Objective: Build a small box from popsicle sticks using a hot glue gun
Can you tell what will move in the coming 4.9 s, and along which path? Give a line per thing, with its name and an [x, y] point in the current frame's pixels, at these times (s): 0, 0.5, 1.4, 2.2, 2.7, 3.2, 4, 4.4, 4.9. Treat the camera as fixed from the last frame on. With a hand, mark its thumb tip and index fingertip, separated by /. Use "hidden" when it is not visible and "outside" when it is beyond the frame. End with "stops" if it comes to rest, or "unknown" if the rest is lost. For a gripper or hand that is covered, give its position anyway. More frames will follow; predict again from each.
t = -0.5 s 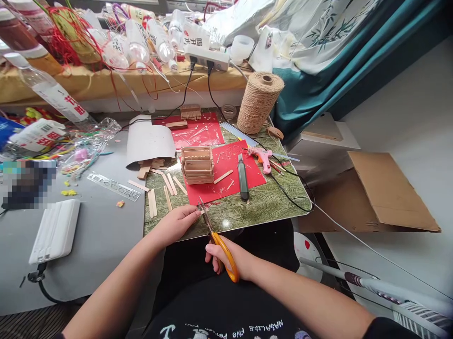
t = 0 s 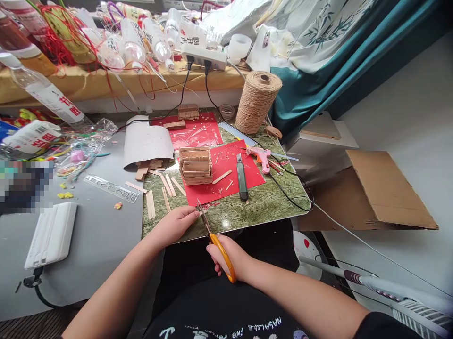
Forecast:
orange-handled scissors: [214, 240] [216, 240] [216, 236] [217, 239] [214, 240] [212, 240] [187, 211] [187, 212] [204, 214]
short popsicle stick piece: [200, 213] [201, 213] [200, 209] [201, 210] [199, 211] [201, 214] [172, 189] [174, 191] hidden
left hand: [201, 215]/[197, 224] [201, 214]/[193, 223] [201, 210]/[191, 219] [203, 212]/[192, 224] [202, 212]/[198, 223] [202, 213]/[201, 224] [172, 191]/[164, 198] [173, 193]/[164, 196] [162, 191]/[156, 199]
right hand: [205, 250]/[211, 253] [209, 254]/[210, 253] [208, 247]/[214, 250] [204, 247]/[209, 259] [200, 252]/[208, 254] [202, 242]/[208, 254] [176, 221]/[182, 223] [175, 220]/[179, 223] [189, 223]/[200, 232]

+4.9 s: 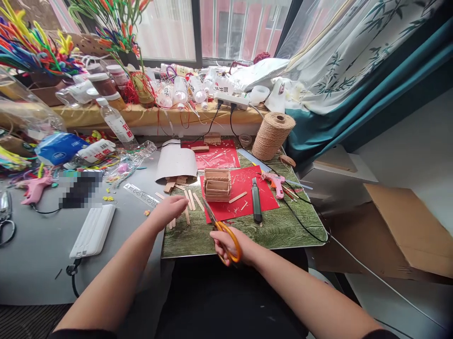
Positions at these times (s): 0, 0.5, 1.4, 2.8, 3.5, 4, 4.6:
orange-handled scissors: [222, 229] [276, 211] [275, 213] [282, 220] stops
small popsicle-stick box: [217, 186] [217, 186] [214, 179] [214, 177] [217, 184] stops
left hand: [189, 203]/[183, 210] [154, 191]/[150, 194] [213, 192]/[197, 160] [215, 195]/[197, 161] [212, 200]/[201, 168] stops
right hand: [209, 236]/[218, 245] [276, 219]/[283, 222] [275, 210]/[272, 204] [256, 154]/[257, 156] [235, 146]/[233, 146] [221, 147]/[218, 148] [221, 151]/[220, 153]

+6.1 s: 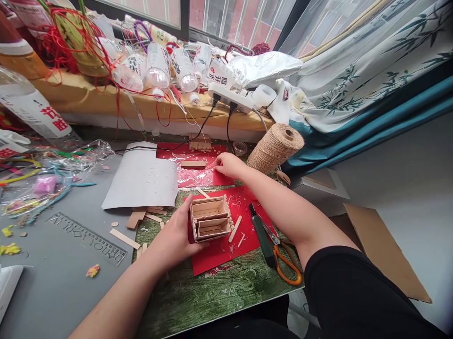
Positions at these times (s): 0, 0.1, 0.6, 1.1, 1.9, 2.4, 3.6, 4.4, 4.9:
left hand: [205, 241]/[191, 195] [205, 241]/[191, 195] [206, 241]/[191, 195] [205, 247]/[192, 209] [229, 270]/[231, 270] [226, 270]/[226, 264] [183, 249]/[190, 247] [170, 257]/[167, 243] [140, 255]/[139, 246]
right hand: [217, 167]/[216, 168] [220, 165]/[219, 166] [217, 169]/[216, 169] [241, 191]/[243, 190] [261, 264]/[258, 259] [278, 263]/[274, 259] [283, 272]/[280, 260] [284, 267]/[285, 255] [286, 267]/[283, 256]

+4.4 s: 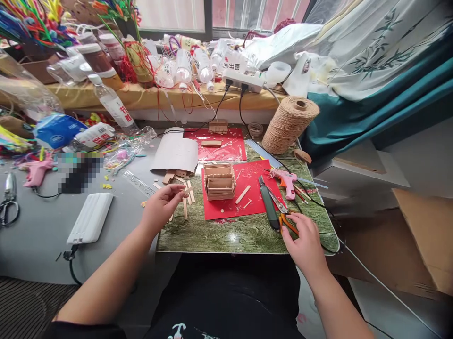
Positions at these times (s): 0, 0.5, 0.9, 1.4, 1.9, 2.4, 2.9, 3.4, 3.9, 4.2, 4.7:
orange-handled scissors: [285, 218] [284, 217] [284, 214] [289, 213] [285, 216] [297, 236] [272, 269] [261, 259] stops
wooden popsicle stick: hidden hidden hidden [181, 175] [211, 205] [240, 225] stops
left hand: [185, 193]/[185, 189] [168, 193]/[169, 191] [199, 195]/[189, 200] [184, 187]/[178, 190] [208, 215]/[206, 212] [235, 228]/[230, 234] [236, 230]/[228, 238] [235, 225]/[233, 235] stops
right hand: [285, 227]/[287, 217] [287, 227]/[285, 219] [288, 227]/[284, 219] [280, 222]/[277, 211] [295, 227]/[293, 217] [298, 256]/[298, 242] [279, 279]/[260, 277] [257, 260]/[251, 267] [256, 256]/[253, 268] [255, 257]/[253, 268] [249, 255]/[255, 271]

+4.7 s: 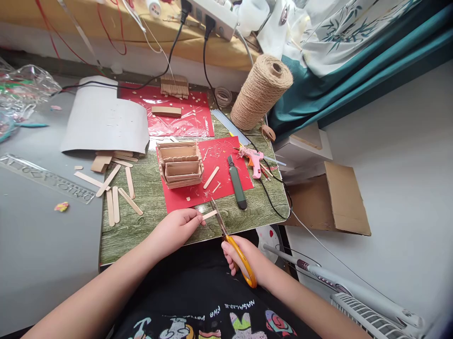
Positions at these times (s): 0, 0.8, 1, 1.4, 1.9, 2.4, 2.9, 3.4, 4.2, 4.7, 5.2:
left hand: [205, 218]/[202, 228] [204, 219]/[202, 230] [203, 218]/[202, 229] [199, 217]/[197, 227] [200, 219]/[199, 229] [202, 219]/[199, 229] [200, 218]/[199, 227] [198, 218]/[199, 226] [201, 212]/[200, 219] [202, 211]/[193, 225] [203, 215]/[192, 227]
right hand: [220, 243]/[226, 254] [219, 253]/[224, 257] [215, 250]/[225, 256] [218, 255]/[223, 257] [213, 249]/[222, 257] [213, 247]/[223, 256] [215, 248]/[219, 254] [217, 254]/[217, 253] [214, 248]/[220, 262] [214, 256]/[220, 256] [211, 247]/[220, 255]

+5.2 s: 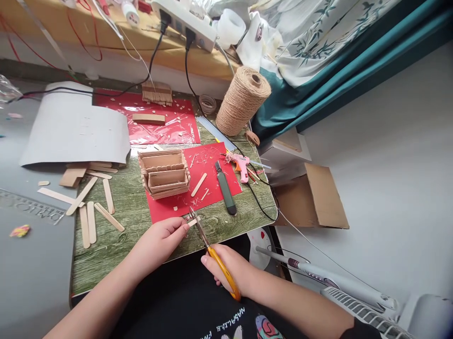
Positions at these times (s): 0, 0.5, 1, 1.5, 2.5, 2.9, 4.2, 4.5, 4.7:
orange-handled scissors: [212, 251] [210, 256] [210, 254] [210, 255] [211, 255] [211, 254] [187, 236] stops
wooden popsicle stick: [192, 223] [192, 225] [191, 224] [192, 225] [193, 226] [193, 225] [158, 215] stops
left hand: [191, 226]/[180, 240] [188, 227]/[177, 242] [186, 227]/[176, 242] [187, 228]/[176, 243] [189, 228]/[177, 243] [189, 227]/[177, 242] [158, 218]/[143, 230] [159, 218]/[145, 229] [160, 218]/[148, 230]
right hand: [201, 259]/[212, 266] [204, 267]/[215, 265] [201, 268]/[209, 263] [201, 267]/[212, 265] [206, 271]/[206, 267] [208, 266]/[213, 267] [181, 257]/[184, 256] [185, 258]/[185, 256] [187, 261]/[185, 259]

